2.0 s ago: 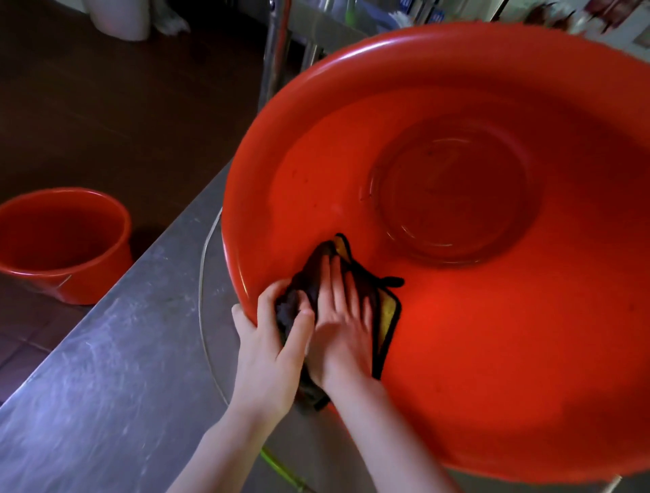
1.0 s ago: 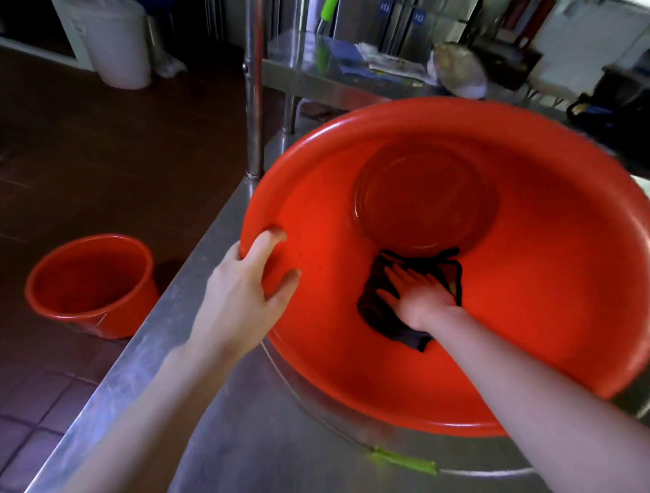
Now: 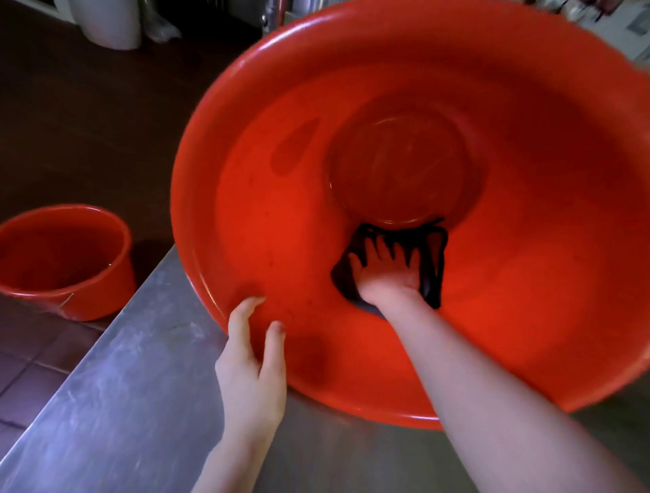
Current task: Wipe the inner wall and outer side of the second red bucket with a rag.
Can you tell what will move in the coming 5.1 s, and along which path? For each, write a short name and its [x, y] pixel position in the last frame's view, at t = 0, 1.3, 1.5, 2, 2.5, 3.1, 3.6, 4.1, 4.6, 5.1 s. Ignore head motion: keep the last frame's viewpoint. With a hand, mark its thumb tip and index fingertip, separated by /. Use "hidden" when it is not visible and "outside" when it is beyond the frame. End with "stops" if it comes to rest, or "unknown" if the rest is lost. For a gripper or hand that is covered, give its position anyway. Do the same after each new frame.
red plastic bucket with wire handle: [416, 208] [471, 252] [500, 277] [485, 258] [475, 246] [486, 254] [450, 233] [444, 239] [469, 218] [501, 225]
dark gray and yellow rag: [393, 264] [433, 331] [409, 350] [384, 309] [392, 275] [401, 347] [363, 284] [343, 307] [337, 290] [378, 360]
left hand: [273, 326]/[266, 300] [316, 320]/[313, 282] [343, 334]/[332, 298] [334, 332]/[331, 299] [333, 334]/[323, 296] [318, 281]/[316, 235] [308, 327]/[297, 285] [305, 325]/[300, 287] [291, 296]/[288, 255] [307, 179]/[309, 88]
right hand: [355, 256]/[373, 238] [384, 323]/[397, 287] [367, 345]/[378, 302] [353, 292]/[372, 259] [365, 252]/[382, 233] [366, 349]/[363, 298] [337, 267]/[357, 240] [314, 303]/[330, 260] [303, 281]/[319, 238] [387, 329]/[370, 298]

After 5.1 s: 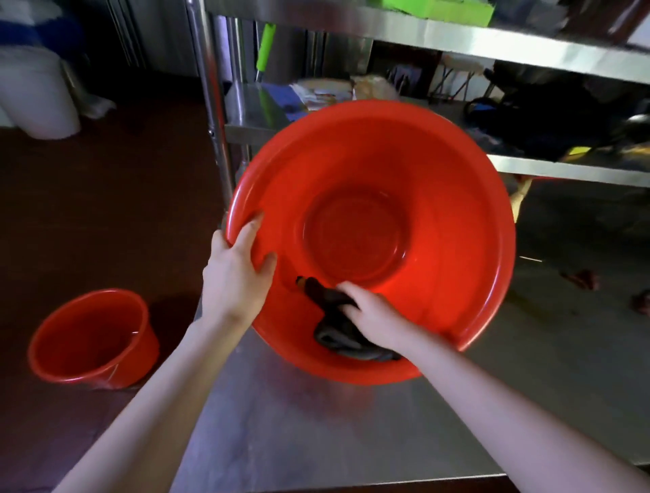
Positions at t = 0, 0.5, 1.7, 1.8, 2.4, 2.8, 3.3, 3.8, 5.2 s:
red plastic bucket with wire handle: [368, 242] [364, 208] [366, 179] [367, 178] [365, 183] [371, 184] [370, 188] [368, 185] [361, 187]
dark gray and yellow rag: [343, 325] [384, 210] [327, 195] [325, 196] [323, 232] [311, 215] [351, 211] [343, 237] [310, 235]
left hand: [272, 249]/[259, 208] [285, 175]/[297, 129] [263, 145]/[281, 115] [264, 146]/[283, 116] [266, 145]/[284, 112] [272, 149]/[289, 117] [282, 149]/[296, 117] [279, 151]/[295, 117] [263, 158]/[278, 122]
right hand: [342, 307]/[330, 293] [396, 187]/[398, 170] [311, 205]/[305, 179] [306, 206]/[301, 181] [326, 262]/[301, 258] [304, 245]/[281, 215] [339, 225]/[338, 191] [328, 249]/[332, 219] [304, 251]/[285, 248]

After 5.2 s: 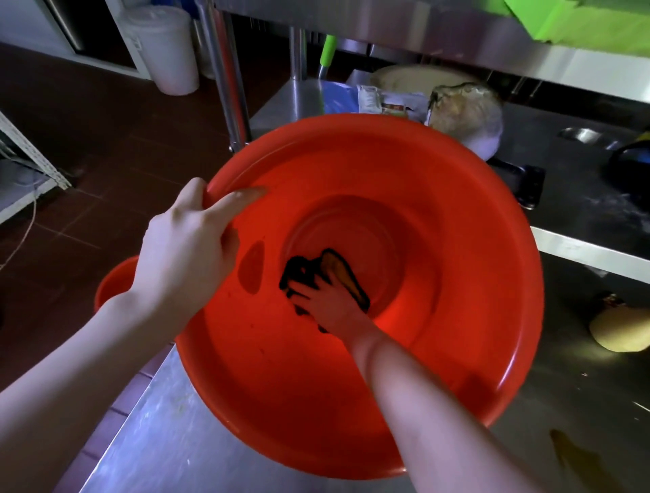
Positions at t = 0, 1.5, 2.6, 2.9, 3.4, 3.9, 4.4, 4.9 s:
red plastic bucket with wire handle: [361, 293] [365, 286] [359, 290] [362, 296] [311, 267] [294, 339] [239, 369] [237, 372]
dark gray and yellow rag: [323, 287] [323, 256] [364, 257] [362, 293] [367, 269] [477, 305] [583, 428] [166, 330]
left hand: [228, 229]/[257, 183] [227, 229]/[256, 187] [224, 233]/[251, 189] [226, 238]/[255, 193] [200, 272]/[194, 214] [230, 344]/[209, 283] [224, 358]/[216, 293] [104, 266]/[119, 292]
right hand: [307, 307]/[290, 295] [303, 278]/[294, 242] [352, 279]/[346, 229] [353, 295]/[343, 278] [373, 264]/[344, 214] [486, 294]/[502, 228] outside [121, 315]/[134, 241]

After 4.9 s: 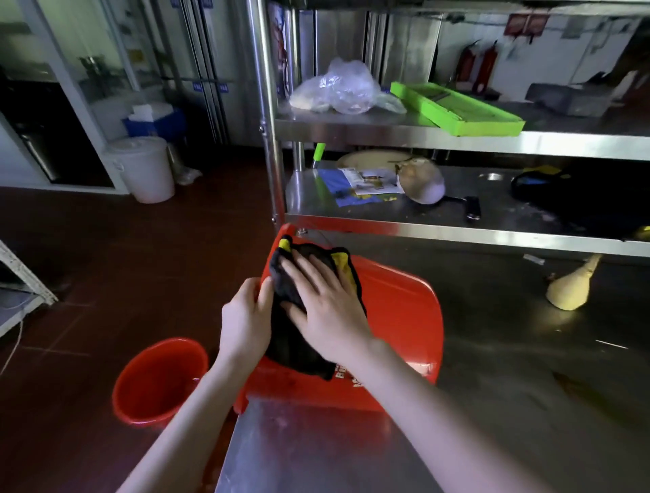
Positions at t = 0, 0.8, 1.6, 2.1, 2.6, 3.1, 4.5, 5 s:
red plastic bucket with wire handle: [355, 325] [348, 316] [349, 322] [342, 323] [351, 317] [351, 320] [362, 317] [369, 323]
dark gray and yellow rag: [310, 308] [310, 300] [318, 308] [383, 301] [416, 309] [315, 309] [388, 293] [431, 308]
left hand: [268, 277]/[271, 295] [266, 257]/[267, 234] [269, 260]/[271, 238] [269, 290]/[270, 260] [273, 311]/[272, 278] [269, 277]/[276, 247] [300, 282]/[295, 253] [298, 315]/[294, 277]
right hand: [284, 302]/[283, 259] [277, 296]/[284, 262] [283, 309]/[290, 272] [357, 271]/[367, 257] [407, 278]/[415, 269] [278, 306]/[289, 268] [358, 265]/[363, 247] [417, 272]/[421, 265]

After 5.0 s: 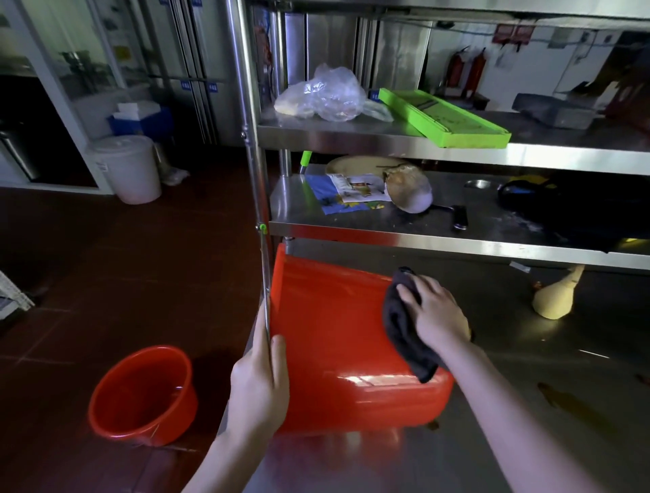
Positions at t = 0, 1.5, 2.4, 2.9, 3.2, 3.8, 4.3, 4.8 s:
red plastic bucket with wire handle: [350, 346] [362, 343] [354, 353] [363, 340] [358, 342] [356, 352] [350, 340] [347, 346]
dark gray and yellow rag: [416, 323] [329, 327] [405, 323] [335, 314] [411, 316] [323, 321] [392, 309] [417, 320]
left hand: [275, 337]/[271, 296] [294, 270]/[288, 237] [284, 315]/[280, 281] [285, 338]/[277, 297] [285, 361]/[246, 291] [276, 284]/[271, 243] [278, 311]/[277, 264] [273, 344]/[272, 291]
right hand: [402, 286]/[407, 278] [287, 326]/[291, 290] [380, 292]/[385, 276] [302, 297]/[306, 267] [394, 287]/[401, 271] [279, 306]/[282, 274] [364, 277]/[371, 263] [396, 282]/[402, 272]

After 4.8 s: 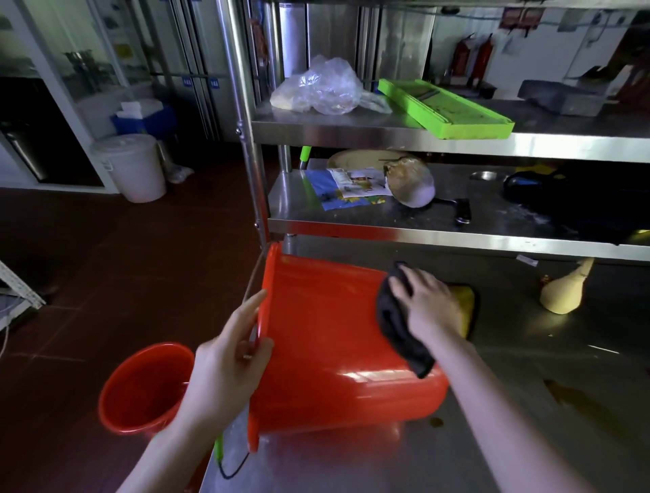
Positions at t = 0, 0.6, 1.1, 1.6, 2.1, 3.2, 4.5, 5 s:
red plastic bucket with wire handle: [343, 346] [347, 355] [342, 340] [337, 344] [329, 350] [339, 354] [350, 354] [344, 358]
dark gray and yellow rag: [418, 317] [315, 337] [383, 313] [414, 320] [302, 329] [410, 321] [320, 328] [332, 317]
left hand: [269, 344]/[266, 291] [276, 268]/[252, 242] [279, 305]/[274, 264] [263, 324]/[264, 281] [252, 289]/[244, 260] [256, 339]/[254, 298] [261, 311]/[260, 281] [251, 339]/[251, 304]
right hand: [396, 279]/[403, 268] [267, 334]/[273, 292] [350, 281]/[357, 260] [400, 278]/[407, 272] [260, 322]/[266, 284] [393, 276]/[398, 272] [274, 315]/[279, 281] [292, 294]/[296, 271]

